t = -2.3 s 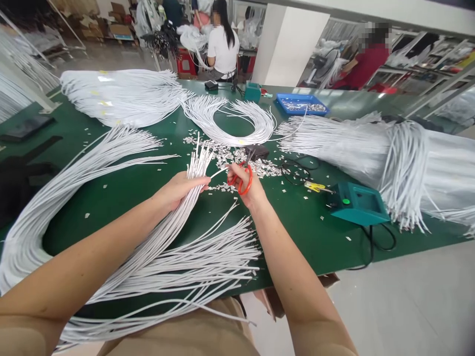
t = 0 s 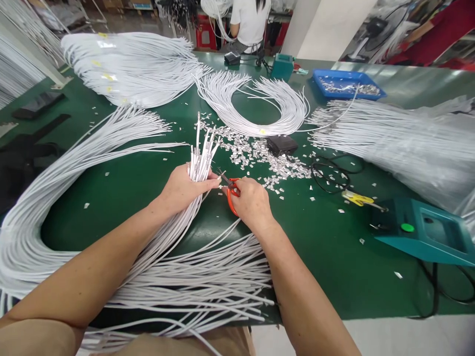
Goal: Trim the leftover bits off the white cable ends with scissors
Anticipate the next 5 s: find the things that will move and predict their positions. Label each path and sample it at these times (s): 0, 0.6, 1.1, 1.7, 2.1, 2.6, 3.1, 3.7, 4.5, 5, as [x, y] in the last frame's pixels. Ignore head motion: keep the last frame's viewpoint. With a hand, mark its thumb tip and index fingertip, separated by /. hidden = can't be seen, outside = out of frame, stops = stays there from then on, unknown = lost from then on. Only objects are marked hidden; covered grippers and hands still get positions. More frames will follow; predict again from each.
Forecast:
red-handled scissors: [231, 190] [247, 182] [245, 181] [251, 180] [239, 187] [238, 187] [240, 187] [231, 190] [232, 191] [244, 184]
left hand: [219, 182]/[214, 180] [219, 184]/[212, 180] [224, 185]/[216, 181] [223, 188]/[219, 181] [225, 193]/[222, 180] [225, 191]/[218, 183] [225, 191]/[217, 183] [218, 184]/[214, 182] [220, 183]/[212, 178] [226, 186]/[216, 181]
right hand: [227, 188]/[232, 196] [226, 179]/[226, 182] [226, 179]/[226, 179] [237, 169]/[235, 174] [220, 179]/[227, 182] [220, 179]/[224, 186] [221, 179]/[225, 184] [223, 186]/[234, 198] [226, 189]/[235, 198] [224, 180]/[224, 180]

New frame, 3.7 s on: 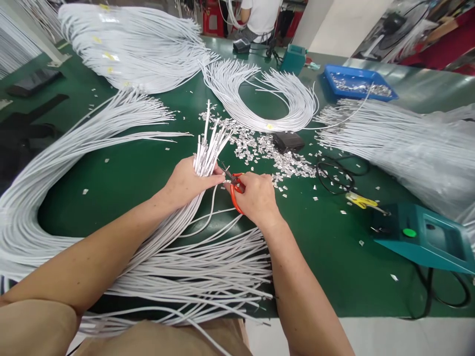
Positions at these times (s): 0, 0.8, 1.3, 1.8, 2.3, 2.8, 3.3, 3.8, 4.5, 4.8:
red-handled scissors: [235, 185] [236, 185] [251, 179] [253, 179] [249, 180] [248, 180] [252, 179] [242, 183] [244, 183] [233, 186]
left hand: [224, 177]/[219, 175] [226, 177]/[217, 171] [232, 180]/[221, 174] [231, 181]/[220, 176] [229, 182]/[220, 175] [227, 182]/[218, 176] [227, 190]/[221, 182] [226, 185]/[216, 174] [226, 181]/[218, 170] [224, 180]/[214, 170]
right hand: [227, 181]/[238, 193] [230, 184]/[239, 193] [230, 174]/[230, 174] [230, 174]/[229, 173] [229, 173]/[227, 174] [231, 174]/[228, 176] [237, 167]/[236, 171] [223, 174]/[225, 180] [227, 175]/[232, 183] [225, 182]/[234, 191]

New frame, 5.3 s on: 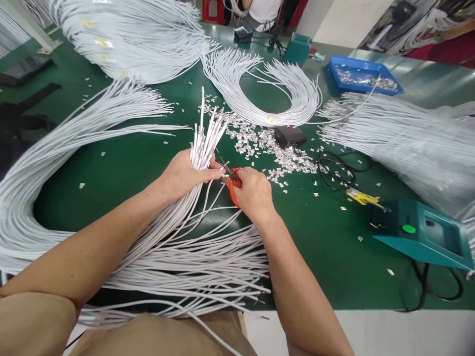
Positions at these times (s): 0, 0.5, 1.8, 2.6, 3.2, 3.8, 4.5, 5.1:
red-handled scissors: [233, 180] [249, 174] [237, 183] [236, 183] [230, 185] [248, 176] [246, 178] [254, 174]
left hand: [224, 173]/[214, 166] [226, 176]/[217, 169] [216, 188]/[224, 161] [219, 178]/[214, 159] [218, 179]/[213, 162] [222, 182]/[216, 166] [222, 182]/[215, 166] [223, 180]/[222, 171]
right hand: [227, 178]/[234, 186] [229, 167]/[229, 167] [221, 173]/[221, 176] [220, 181]/[232, 188] [220, 184]/[235, 194] [226, 171]/[227, 171] [226, 174]/[224, 174] [236, 164]/[232, 164]

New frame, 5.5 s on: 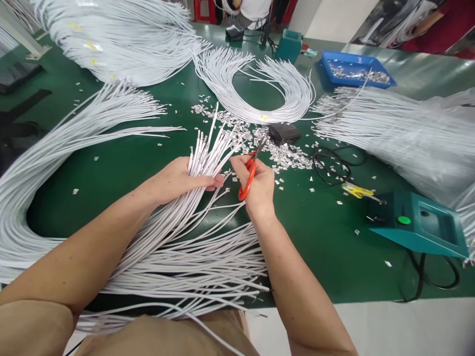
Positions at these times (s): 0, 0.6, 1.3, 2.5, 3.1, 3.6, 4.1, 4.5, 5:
red-handled scissors: [249, 171] [231, 181] [235, 180] [242, 173] [244, 173] [242, 174] [240, 174] [254, 168] [261, 166]
left hand: [220, 180]/[222, 176] [216, 168]/[208, 163] [218, 175]/[208, 169] [222, 177]/[211, 171] [220, 178]/[211, 170] [221, 177]/[211, 170] [220, 180]/[210, 173] [218, 177]/[216, 170] [224, 187]/[218, 179]
right hand: [232, 159]/[230, 165] [212, 174]/[213, 178] [222, 175]/[228, 180] [223, 168]/[222, 170] [222, 166]/[220, 168] [221, 167]/[220, 171] [219, 168]/[219, 171] [241, 157]/[239, 161] [236, 154]/[238, 159]

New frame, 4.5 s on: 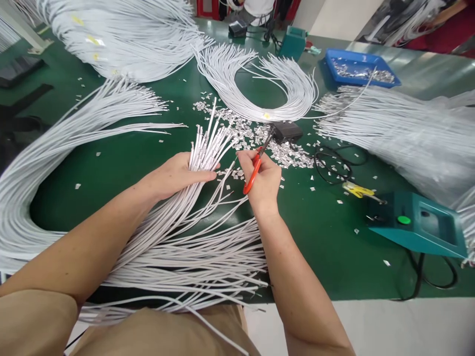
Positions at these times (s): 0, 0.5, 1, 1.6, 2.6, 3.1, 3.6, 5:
red-handled scissors: [255, 165] [262, 163] [245, 171] [231, 178] [229, 177] [245, 170] stops
left hand: [219, 174]/[217, 167] [225, 184]/[219, 176] [224, 178]/[213, 171] [222, 170]/[211, 164] [220, 168]/[207, 163] [221, 173]/[212, 167] [222, 176]/[210, 168] [215, 167]/[212, 163]
right hand: [243, 154]/[240, 159] [238, 151]/[239, 156] [224, 159]/[227, 176] [220, 175]/[233, 183] [222, 178]/[233, 185] [223, 163]/[222, 164] [225, 159]/[223, 166] [230, 160]/[232, 168]

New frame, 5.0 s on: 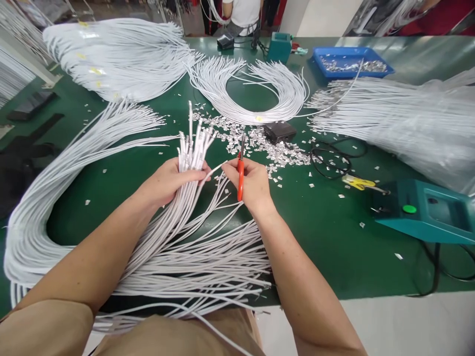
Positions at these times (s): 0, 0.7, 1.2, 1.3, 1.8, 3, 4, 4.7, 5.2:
red-handled scissors: [241, 172] [240, 171] [234, 177] [230, 179] [225, 182] [238, 176] [236, 171] [233, 179] [225, 180]
left hand: [209, 173]/[207, 169] [217, 177]/[205, 173] [214, 173]/[204, 168] [214, 174]/[204, 168] [215, 175]/[206, 170] [214, 174]/[204, 170] [216, 177]/[207, 172] [214, 174]/[206, 165] [212, 174]/[213, 162]
right hand: [222, 165]/[225, 172] [216, 166]/[215, 166] [224, 176]/[231, 179] [222, 179]/[232, 184] [220, 181]/[226, 187] [219, 174]/[223, 178] [219, 165]/[220, 173] [220, 172]/[224, 180] [230, 177]/[231, 184]

